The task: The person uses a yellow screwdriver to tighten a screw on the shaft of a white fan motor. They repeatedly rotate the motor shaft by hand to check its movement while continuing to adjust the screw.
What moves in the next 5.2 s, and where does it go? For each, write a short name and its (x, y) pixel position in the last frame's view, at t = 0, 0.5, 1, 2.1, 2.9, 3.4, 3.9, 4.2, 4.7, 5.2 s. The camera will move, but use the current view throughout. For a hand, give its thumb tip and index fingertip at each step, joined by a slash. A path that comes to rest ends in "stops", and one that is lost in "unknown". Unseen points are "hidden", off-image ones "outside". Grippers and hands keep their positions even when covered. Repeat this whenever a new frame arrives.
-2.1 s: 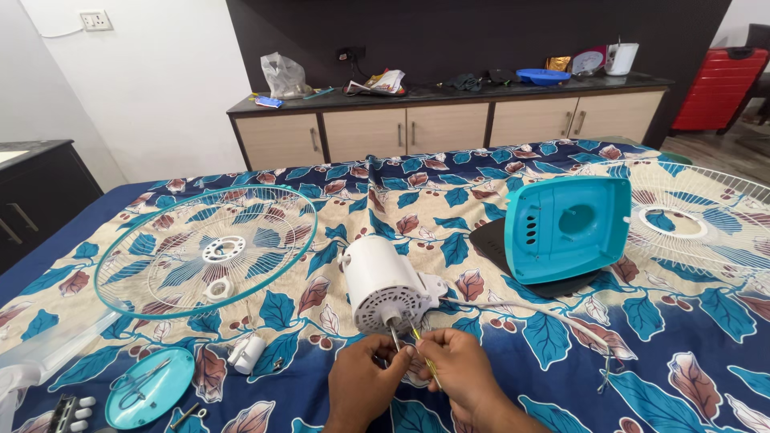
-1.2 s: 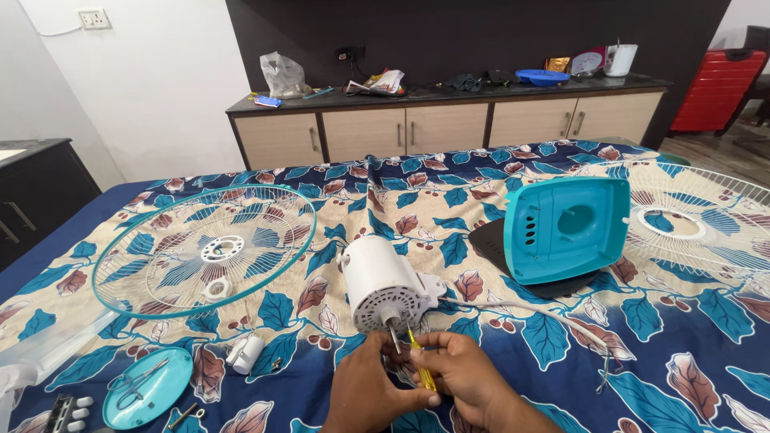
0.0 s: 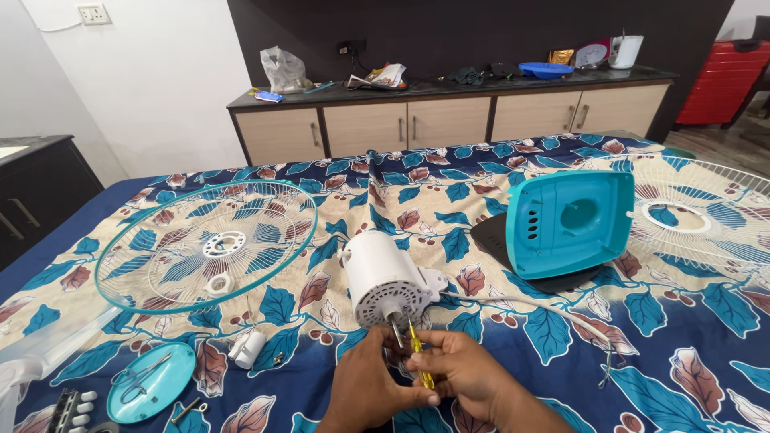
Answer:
yellow screwdriver: (419, 355) (421, 356) (422, 351) (420, 353) (425, 354) (442, 370) (509, 311) stops
left hand: (439, 401)/(396, 341) (440, 402)/(394, 345) (438, 400)/(394, 347) (439, 400)/(396, 347) (441, 402)/(397, 343) (443, 400)/(398, 343) (339, 362)/(333, 354) (270, 359)/(273, 347) (269, 366)/(280, 347) (277, 361)/(278, 357)
right hand: (415, 352)/(407, 336) (408, 362)/(407, 343) (415, 358)/(412, 344) (420, 354)/(412, 343) (419, 355)/(417, 340) (447, 359)/(431, 352) (505, 317)/(513, 309) (503, 321)/(514, 318) stops

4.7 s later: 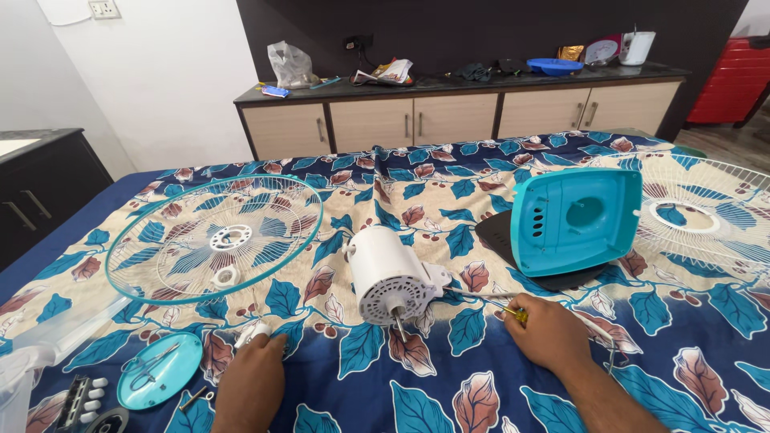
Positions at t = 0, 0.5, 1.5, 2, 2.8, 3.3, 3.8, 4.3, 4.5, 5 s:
yellow screwdriver: (508, 310) (506, 309) (508, 310) (511, 307) (437, 379) (429, 372) (419, 380) (387, 374) (254, 323) (226, 344)
left hand: (273, 357)/(284, 339) (281, 353)/(281, 348) (286, 348)/(280, 344) (382, 347)/(377, 343) (402, 372)/(403, 368) (401, 370)/(398, 373) (417, 392)/(415, 367) (365, 375)/(359, 370) (242, 351)/(236, 346) (242, 358)/(224, 362)
right hand: (504, 317)/(514, 312) (503, 317)/(513, 316) (502, 318)/(514, 317) (498, 317)/(512, 307) (440, 396)/(437, 371) (403, 383)/(409, 368) (419, 367)/(423, 367) (450, 323)/(448, 325) (446, 329)/(446, 326) (443, 330)/(443, 327)

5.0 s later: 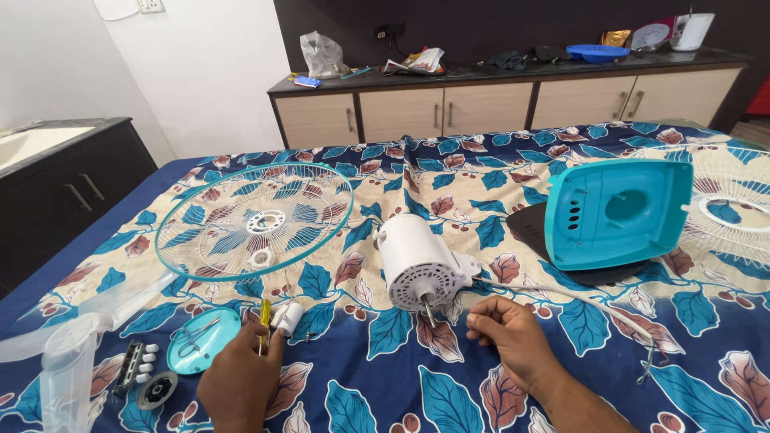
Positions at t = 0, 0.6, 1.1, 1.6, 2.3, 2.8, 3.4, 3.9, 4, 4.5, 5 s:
left hand: (279, 334)/(262, 337) (292, 335)/(272, 335) (287, 329)/(263, 323) (436, 315)/(439, 328) (420, 296)/(439, 288) (417, 293)/(437, 286) (414, 291)/(435, 283) (414, 293)/(434, 283) (414, 293)/(433, 282) (415, 296)/(431, 289) (414, 296)/(434, 290)
right hand: (472, 318)/(472, 316) (469, 320)/(467, 315) (470, 320)/(466, 312) (484, 312)/(481, 311) (458, 307)/(473, 268) (427, 294)/(446, 243) (422, 295)/(447, 254) (422, 296)/(453, 262) (422, 297)/(453, 263) (425, 298)/(454, 262) (429, 296)/(455, 261)

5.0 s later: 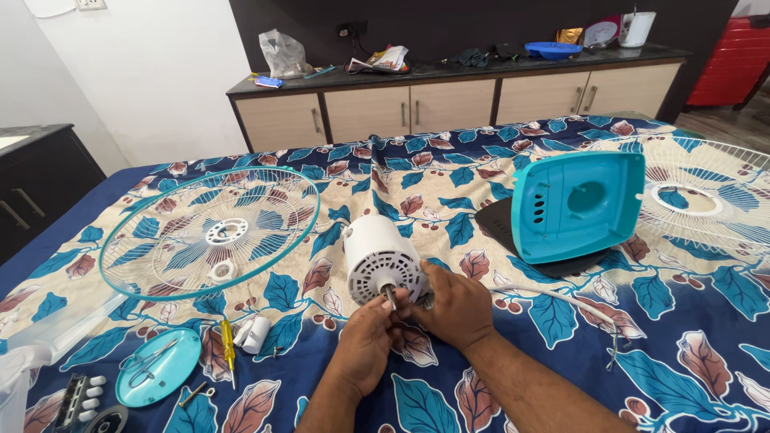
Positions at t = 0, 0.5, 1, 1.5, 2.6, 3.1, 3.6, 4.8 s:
right hand: (400, 303)/(425, 264) (401, 305)/(420, 259) (407, 299)/(429, 261) (430, 311)/(424, 296) (391, 278)/(392, 273) (391, 272)/(395, 266) (385, 270)/(390, 264) (386, 265)/(402, 263)

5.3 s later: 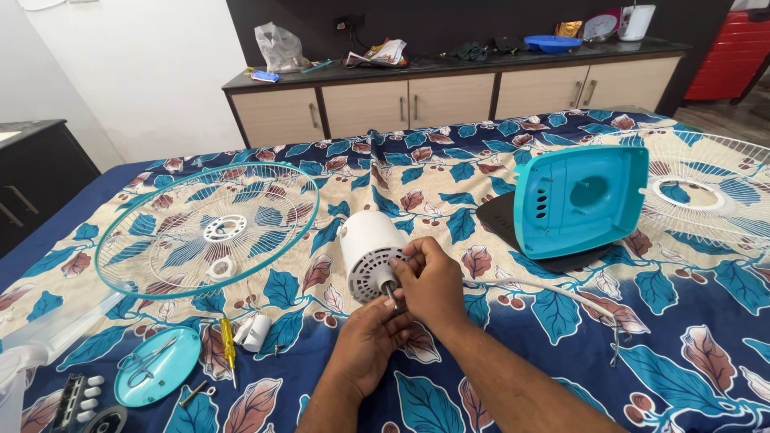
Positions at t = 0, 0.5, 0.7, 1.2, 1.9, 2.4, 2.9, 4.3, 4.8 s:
right hand: (392, 262)/(404, 256) (394, 269)/(393, 257) (395, 272)/(392, 262) (396, 272)/(396, 268) (409, 279)/(414, 279) (392, 269)/(389, 259) (388, 269)/(390, 261) (382, 271)/(388, 266) (380, 271)/(385, 264)

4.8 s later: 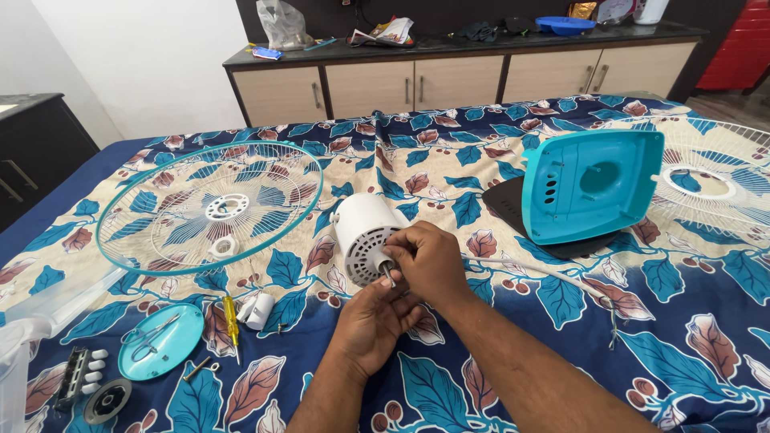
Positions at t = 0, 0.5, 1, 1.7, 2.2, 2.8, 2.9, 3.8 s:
left hand: (384, 277)/(401, 277) (388, 277)/(401, 275) (390, 278)/(405, 278) (389, 279)/(405, 279) (391, 279)/(407, 278) (388, 279)/(407, 277) (389, 279)/(408, 278) (390, 296)/(405, 295)
right hand: (386, 250)/(391, 244) (385, 246)/(394, 244) (383, 245)/(401, 235) (387, 250)/(403, 234) (386, 256)/(391, 219) (389, 252)/(390, 221) (389, 251)/(390, 220) (455, 250)/(459, 240)

